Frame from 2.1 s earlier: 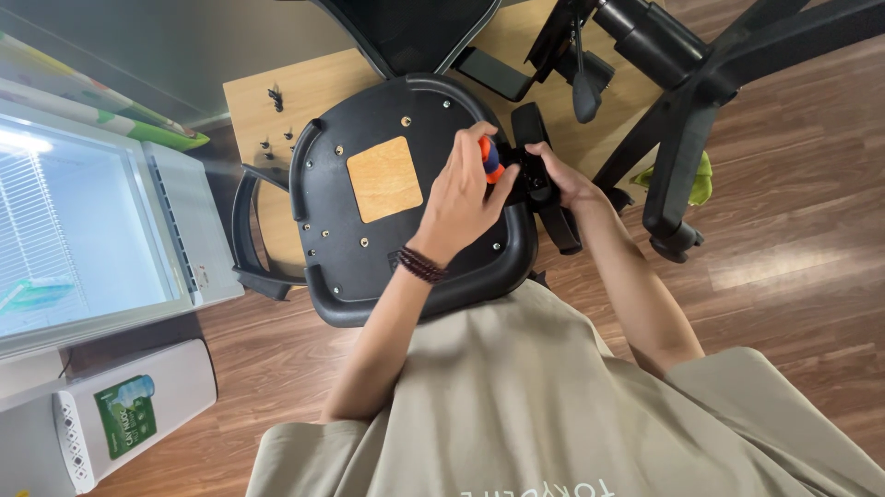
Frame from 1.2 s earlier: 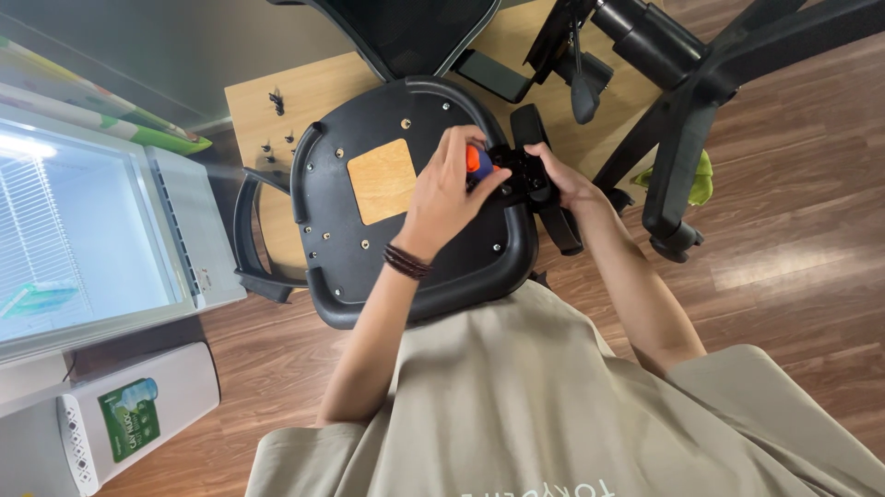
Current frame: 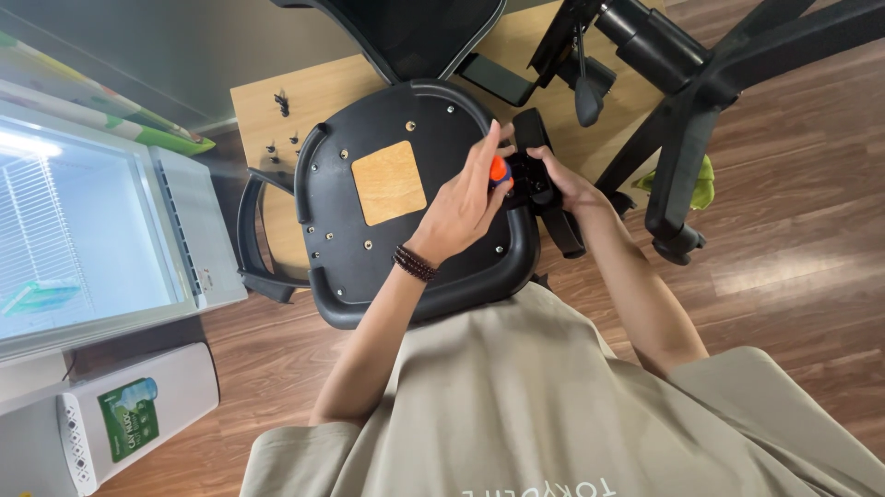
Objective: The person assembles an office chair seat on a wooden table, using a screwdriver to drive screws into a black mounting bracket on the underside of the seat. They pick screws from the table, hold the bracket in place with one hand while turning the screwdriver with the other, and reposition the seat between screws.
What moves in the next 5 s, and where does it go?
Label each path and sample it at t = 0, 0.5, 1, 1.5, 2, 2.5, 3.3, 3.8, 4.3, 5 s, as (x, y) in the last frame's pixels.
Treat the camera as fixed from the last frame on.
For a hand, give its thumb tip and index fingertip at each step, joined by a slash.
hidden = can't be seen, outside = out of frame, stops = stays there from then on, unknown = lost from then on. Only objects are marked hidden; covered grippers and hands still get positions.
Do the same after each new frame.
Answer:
orange and blue screwdriver: (499, 174) (502, 172) (503, 171) (518, 185) (521, 191) (514, 185) (504, 180) stops
left hand: (507, 189)/(493, 122) (501, 186)/(510, 122) (522, 190)/(517, 149) (507, 199)/(545, 152) (528, 203)/(543, 152) (523, 198)/(536, 151) (526, 191)/(520, 142) (523, 188)/(510, 144) stops

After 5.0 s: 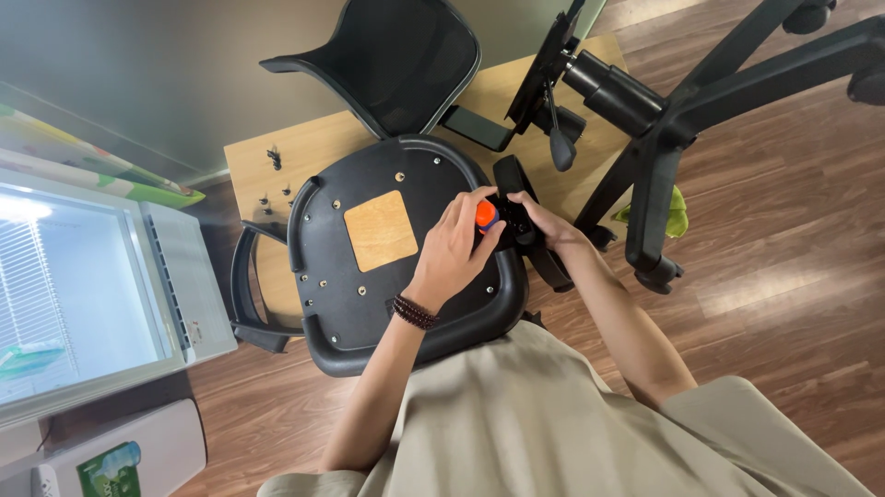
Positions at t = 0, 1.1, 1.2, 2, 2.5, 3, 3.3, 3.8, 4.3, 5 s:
orange and blue screwdriver: (487, 217) (493, 223) (493, 224) (491, 221) (498, 221) (487, 214) (484, 215) (488, 214) (483, 216) (467, 214)
left hand: (501, 225)/(489, 189) (508, 234)/(500, 194) (508, 233)/(501, 196) (498, 230)/(500, 185) (509, 233)/(507, 193) (493, 225)/(493, 176) (501, 225)/(483, 172) (499, 225)/(492, 178) (487, 226)/(483, 166) (489, 211)/(462, 195)

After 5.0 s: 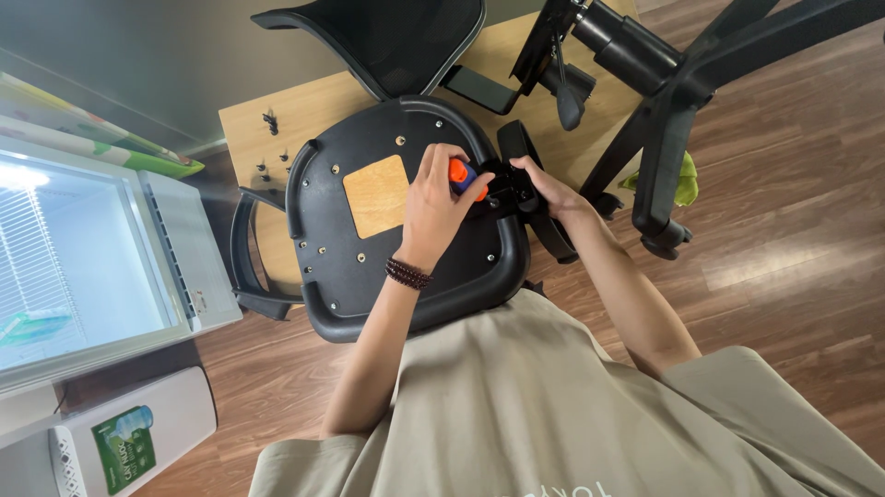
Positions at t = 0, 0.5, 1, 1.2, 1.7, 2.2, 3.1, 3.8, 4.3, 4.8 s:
orange and blue screwdriver: (467, 179) (461, 179) (444, 176) (424, 173) (373, 176) (365, 186) (367, 184) (377, 172) (394, 169) (376, 178)
small black screw: hidden hidden (494, 201) (484, 196) (453, 166) (433, 167) (402, 169) (402, 169) hidden hidden
left hand: (490, 176)/(462, 159) (480, 170)/(449, 157) (460, 162)/(429, 154) (435, 158)/(408, 151) (349, 158)/(347, 165) (343, 172)/(341, 183) (352, 181)/(347, 187) (391, 174)/(373, 164) (406, 169)/(390, 165) (386, 181)/(374, 171)

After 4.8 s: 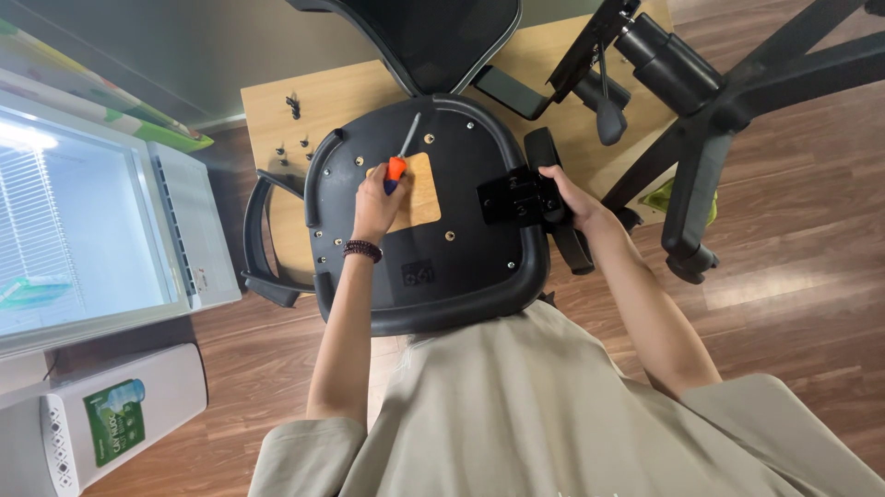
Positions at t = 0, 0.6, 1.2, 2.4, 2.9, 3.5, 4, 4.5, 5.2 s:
orange and blue screwdriver: (394, 175) (279, 157) (302, 161) (304, 185) (390, 240) (384, 228) (321, 254) (334, 254) (329, 274)
black armrest with metal mounting bracket: (545, 197) (549, 200) (557, 208) (555, 210) (557, 204) (552, 201) (553, 207) (555, 216) (550, 218)
left hand: (403, 179)/(392, 168) (291, 167)/(285, 155) (311, 174)/(298, 161) (317, 175)/(315, 182) (400, 250)/(382, 228) (373, 227)/(374, 220) (308, 236)/(325, 243) (327, 232)/(336, 247) (322, 250)/(327, 254)
right hand: (543, 167)/(524, 187) (550, 168)/(534, 187) (561, 179)/(545, 196) (560, 178)/(542, 194) (554, 171)/(536, 189) (549, 170)/(532, 191) (551, 177)/(538, 197) (551, 191)/(537, 204) (544, 195)/(532, 207)

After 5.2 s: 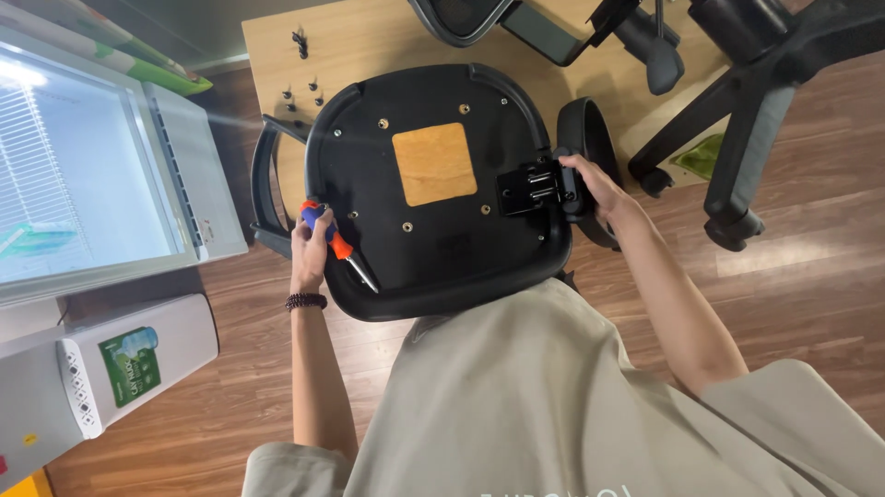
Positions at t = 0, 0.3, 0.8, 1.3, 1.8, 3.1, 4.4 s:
orange and blue screwdriver: (333, 237) (334, 241) (353, 243) (375, 237) (402, 240) (411, 228) (372, 225)
black armrest with metal mounting bracket: (570, 182) (568, 181) (542, 201) (546, 229) (553, 229) (533, 233) (456, 215)
black chair seat with wooden square: (437, 191) (437, 195) (433, 200) (452, 195) (487, 205) (503, 191) (498, 222)
left hand: (326, 211)/(331, 215) (326, 214)/(335, 230) (347, 218)/(350, 227) (364, 205)/(374, 217) (389, 218)/(402, 227) (398, 209)/(410, 216) (404, 215)/(398, 217)
right hand: (565, 157)/(550, 169) (561, 156)/(548, 171) (535, 177)/(525, 195) (543, 203)/(511, 211) (543, 210)/(520, 214) (532, 205)/(504, 213) (457, 195)/(465, 167)

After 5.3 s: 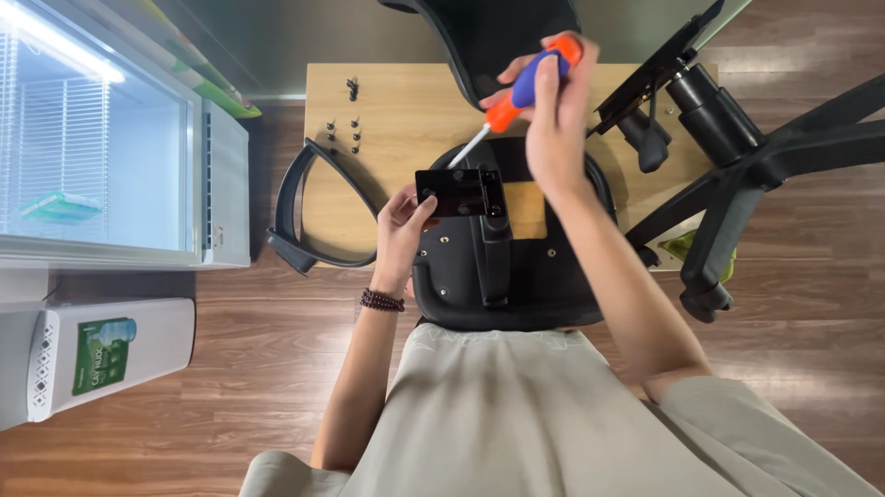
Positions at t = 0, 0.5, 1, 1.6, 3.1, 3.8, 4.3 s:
orange and blue screwdriver: (514, 99) (506, 138) (517, 129) (528, 136) (491, 136) stops
black armrest with metal mounting bracket: (487, 210) (466, 201) (466, 187) (468, 197) stops
left hand: (432, 199)/(432, 190) (443, 177)/(442, 178) (483, 187)/(487, 184) (494, 207)/(499, 200) (500, 205)/(499, 202) (492, 200)/(491, 199) (499, 201)/(498, 203)
right hand: (548, 62)/(541, 46) (515, 115)/(525, 89) (524, 111)/(536, 85) (543, 122)/(557, 95) (480, 143)/(483, 90) (485, 130)/(484, 77) (491, 124)/(490, 99)

